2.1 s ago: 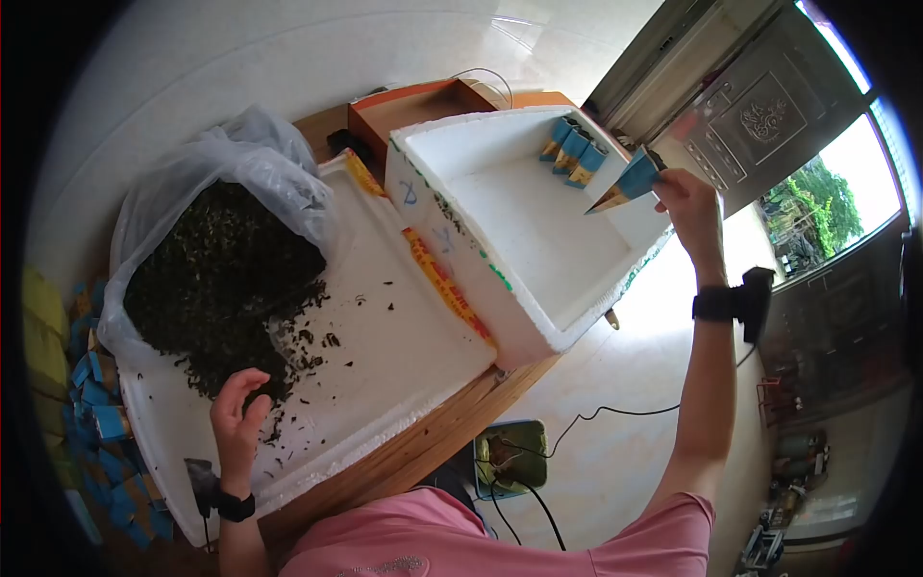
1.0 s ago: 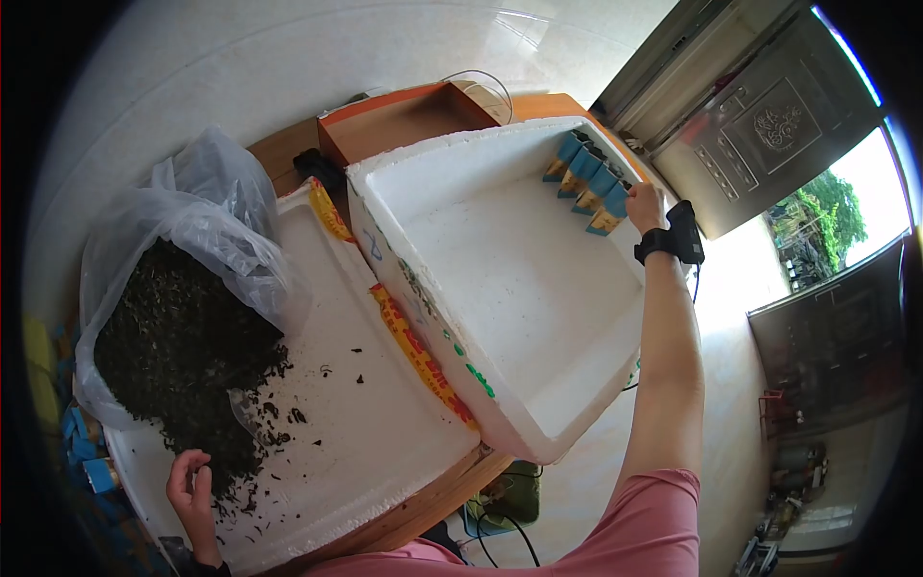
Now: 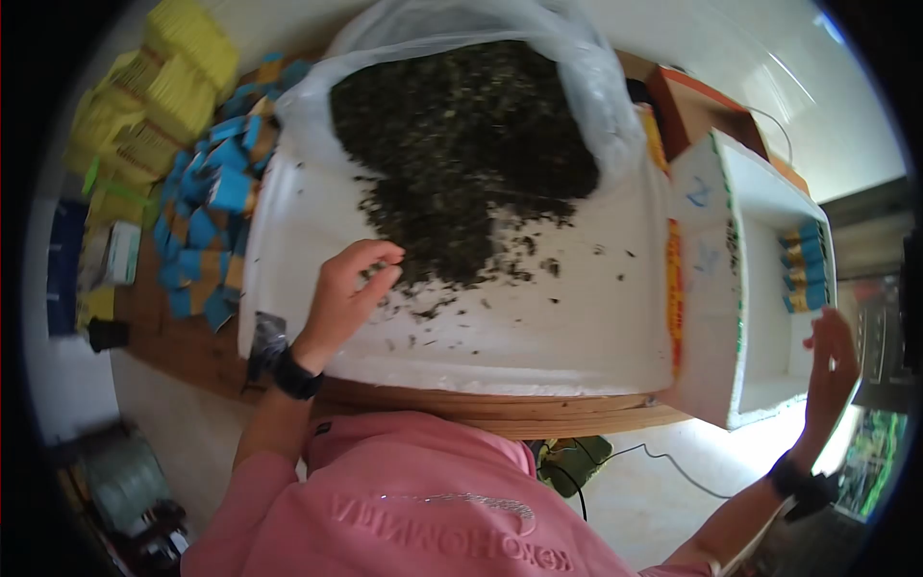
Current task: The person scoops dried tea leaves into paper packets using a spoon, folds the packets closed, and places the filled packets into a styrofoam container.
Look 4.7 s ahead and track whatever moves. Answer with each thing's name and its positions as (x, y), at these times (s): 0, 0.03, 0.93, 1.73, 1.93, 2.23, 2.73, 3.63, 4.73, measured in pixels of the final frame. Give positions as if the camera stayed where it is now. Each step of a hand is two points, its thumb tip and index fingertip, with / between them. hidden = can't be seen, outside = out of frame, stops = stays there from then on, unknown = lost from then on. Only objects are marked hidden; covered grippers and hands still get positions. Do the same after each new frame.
blue and tan paper packet: hidden hidden (191, 263) (306, 261) (364, 280) (381, 297) (408, 303) (410, 314) (391, 300)
left hand: (392, 271)/(396, 254) (389, 275)/(393, 257) (201, 255)/(175, 258) (313, 289)/(288, 225) (359, 303)/(353, 241) (365, 308)/(374, 258) (397, 321)/(400, 272) (399, 332)/(403, 291) (400, 321)/(395, 274)
right hand: (817, 326)/(821, 307) (808, 338)/(814, 312) (520, 278)/(520, 273) (512, 280)/(514, 271) (457, 284)/(460, 263) (419, 301)/(416, 270) (428, 298)/(419, 260) (431, 310)/(414, 254) (398, 321)/(398, 308)

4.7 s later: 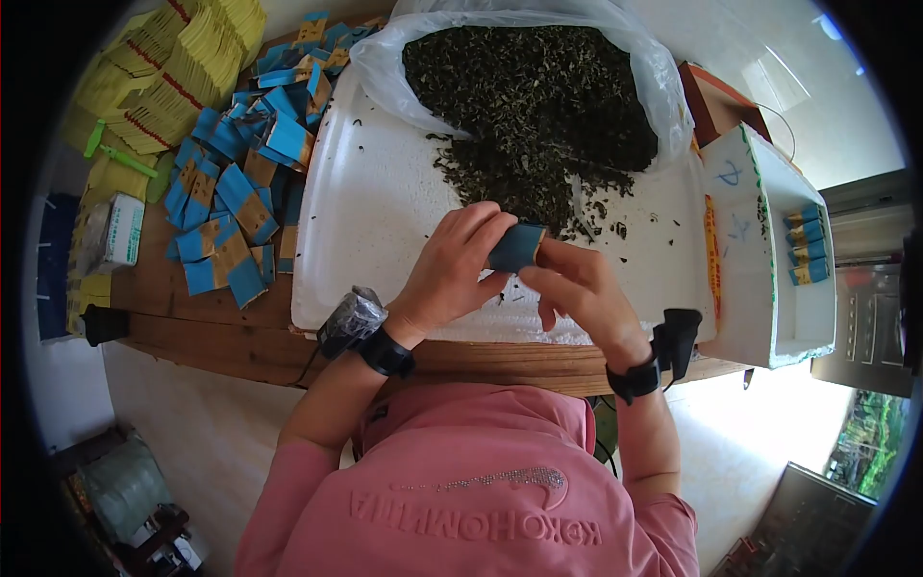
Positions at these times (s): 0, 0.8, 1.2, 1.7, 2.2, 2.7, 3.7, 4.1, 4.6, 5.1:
blue and tan paper packet: (508, 247) (514, 245) (515, 245) (511, 239) (462, 210) (467, 216) (461, 214) (455, 207) (452, 202) (455, 209)
clear plastic spoon: (577, 199) (577, 199) (577, 199) (577, 199) (582, 213) (547, 223) (554, 233) (531, 178) (525, 164) (522, 191)
left hand: (503, 272)/(514, 220) (493, 269)/(515, 214) (488, 265)/(513, 221) (485, 261)/(510, 210) (452, 234)/(454, 182) (457, 242)/(462, 187) (454, 241)/(452, 188) (454, 236)/(445, 182) stops
right hand: (529, 264)/(518, 254) (555, 240)/(517, 246) (540, 259)/(514, 251) (534, 258)/(515, 235) (596, 227)/(600, 219) (586, 251)/(574, 243) (578, 239)/(574, 246) (558, 176)/(558, 177) (551, 167)/(551, 162) (563, 201)/(560, 197)

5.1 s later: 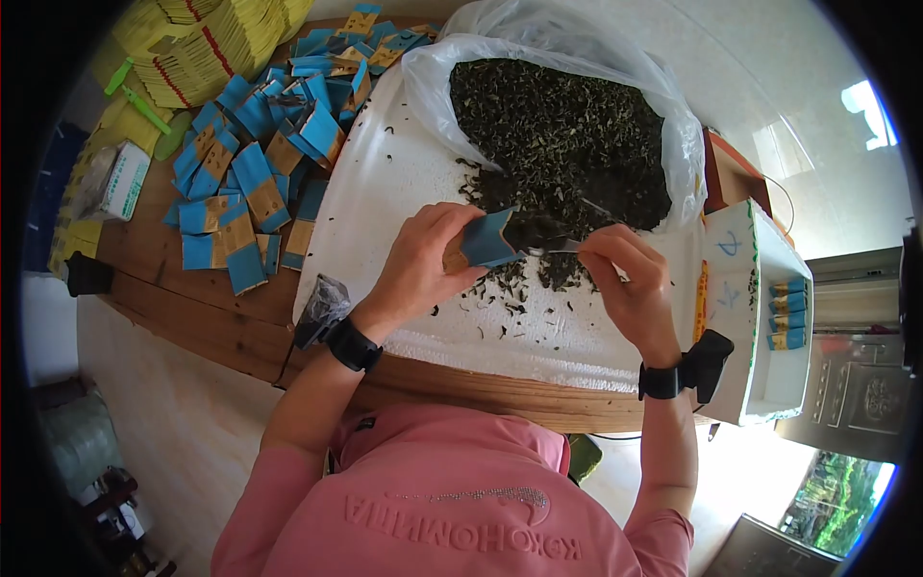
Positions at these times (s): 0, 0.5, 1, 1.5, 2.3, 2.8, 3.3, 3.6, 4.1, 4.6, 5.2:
blue and tan paper packet: (480, 242) (484, 244) (484, 236) (481, 231) (507, 221) stops
clear plastic spoon: (552, 241) (522, 239) (621, 189) (581, 193) (538, 211) (616, 177) (574, 183) (595, 187) (561, 190) (534, 219) (590, 200)
left hand: (471, 265)/(477, 212) (478, 273)/(479, 216) (473, 264)/(475, 209) (475, 261)/(473, 207) (507, 256)/(498, 202) stops
right hand: (587, 257)/(587, 254) (557, 262)/(537, 245) (639, 189)/(639, 185) (605, 181)/(597, 179) (576, 237)/(559, 217) (643, 184)/(640, 173) (598, 174)/(588, 173) (626, 185)/(614, 184) (598, 221)/(591, 198) (568, 258)/(545, 237) (633, 237)/(628, 219)

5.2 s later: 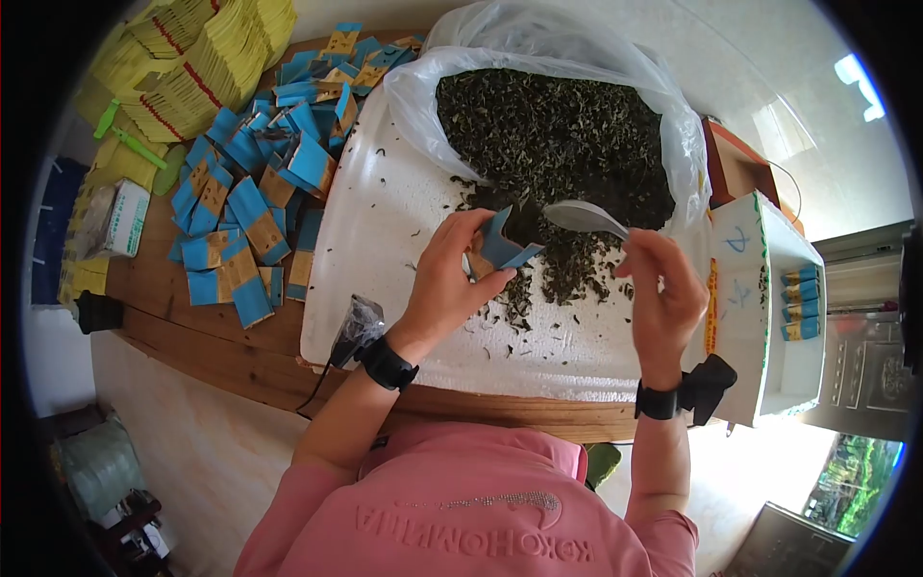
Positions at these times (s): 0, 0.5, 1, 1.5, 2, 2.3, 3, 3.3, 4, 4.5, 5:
blue and tan paper packet: (500, 244) (497, 247) (507, 248) (510, 251) (504, 251) (497, 236) (596, 310) (652, 343) (821, 354) (802, 347) (802, 345)
clear plastic spoon: (586, 218) (614, 236) (613, 229) (538, 243) (558, 227) (593, 255) stops
left hand: (505, 272)/(493, 217) (504, 267)/(492, 217) (510, 273)/(501, 220) (510, 279)/(501, 222) (508, 277)/(499, 222) (508, 273)/(499, 221) (596, 346)/(604, 295) (642, 378)/(665, 325) (603, 293)/(605, 272) (502, 270)/(504, 249) (510, 271)/(514, 251)
right hand: (633, 253)/(627, 235) (640, 248)/(637, 242) (645, 235)/(635, 231) (582, 262)/(568, 247) (598, 271)/(580, 254) (624, 276)/(623, 266) (657, 319)/(660, 303) (711, 369)/(720, 362) (832, 360)/(831, 360) (813, 347)/(811, 349) (814, 349)/(814, 347)

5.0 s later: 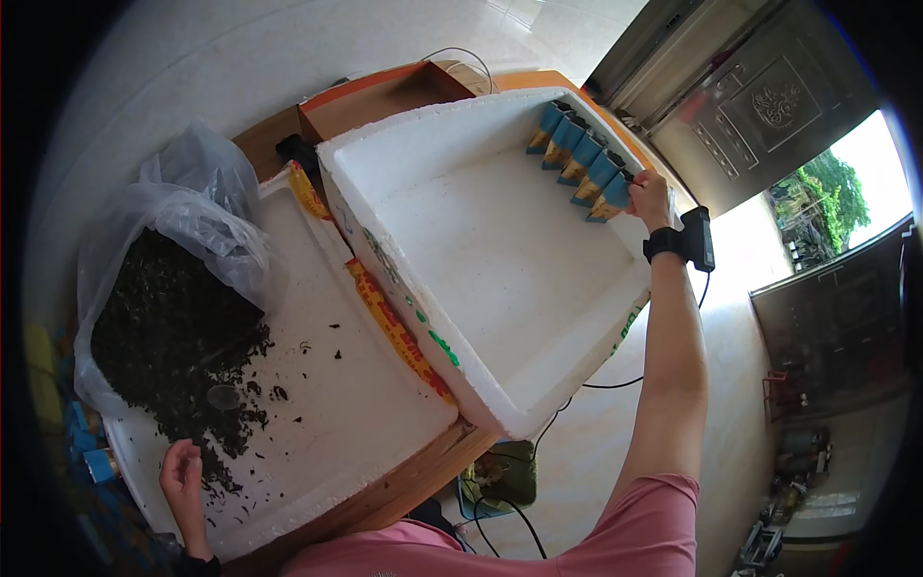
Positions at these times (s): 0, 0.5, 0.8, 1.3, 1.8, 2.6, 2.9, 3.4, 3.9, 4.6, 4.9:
blue and tan paper packet: (101, 464) (101, 464) (101, 464) (101, 464) (99, 455) (93, 453) (94, 455) (93, 464) (96, 466) (146, 496) (172, 466)
small trash bin with green liner: (498, 479) (498, 479) (498, 479) (498, 479) (498, 479) (498, 479) (498, 479) (502, 470) (526, 428) (396, 542) (396, 542)
left hand: (195, 460)/(188, 442) (193, 462)/(187, 445) (191, 484)/(183, 468) (140, 516)/(130, 505) (100, 460)/(85, 459) (98, 452)/(85, 451) (98, 455)/(84, 451) (96, 467)/(80, 465) (101, 471)/(83, 466) (150, 508)/(115, 471) (170, 485)/(141, 456)
right hand: (633, 185)/(632, 182) (635, 172)/(635, 162) (554, 370)/(545, 339) (246, 421)/(242, 401) (263, 393)/(263, 393) outside/(555, 556) (530, 530)/(529, 526) (465, 483)/(469, 490) (498, 454)/(505, 447) (237, 421)/(233, 415) (252, 394)/(247, 393)

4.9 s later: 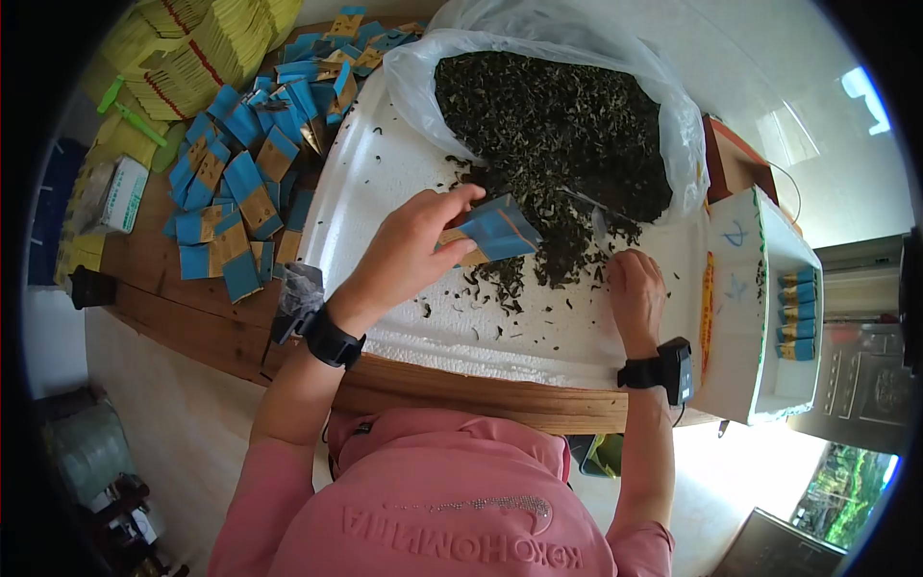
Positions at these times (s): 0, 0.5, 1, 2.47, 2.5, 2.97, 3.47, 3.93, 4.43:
blue and tan paper packet: (490, 234) (504, 251) (500, 248) (491, 194) (492, 195) (493, 200) (490, 208) (489, 193) (487, 194)
clear plastic spoon: (601, 234) (559, 255) (582, 265) (554, 175) (556, 177) (565, 191) (530, 189) (587, 164) (564, 175)
left hand: (464, 244)/(478, 191) (481, 266)/(499, 213) (493, 280)/(502, 208) (493, 234)/(476, 169) (493, 234)/(476, 169) (495, 238)/(481, 172) (502, 251)/(489, 182) (492, 233)/(475, 170) unknown
right hand: (619, 262)/(617, 258) (595, 285)/(592, 273) (627, 307)/(629, 298) (574, 172)/(568, 165) (576, 175)/(571, 167) (594, 203)/(589, 195) (580, 219)/(559, 196) (616, 167)/(610, 154) (597, 160)/(583, 156)

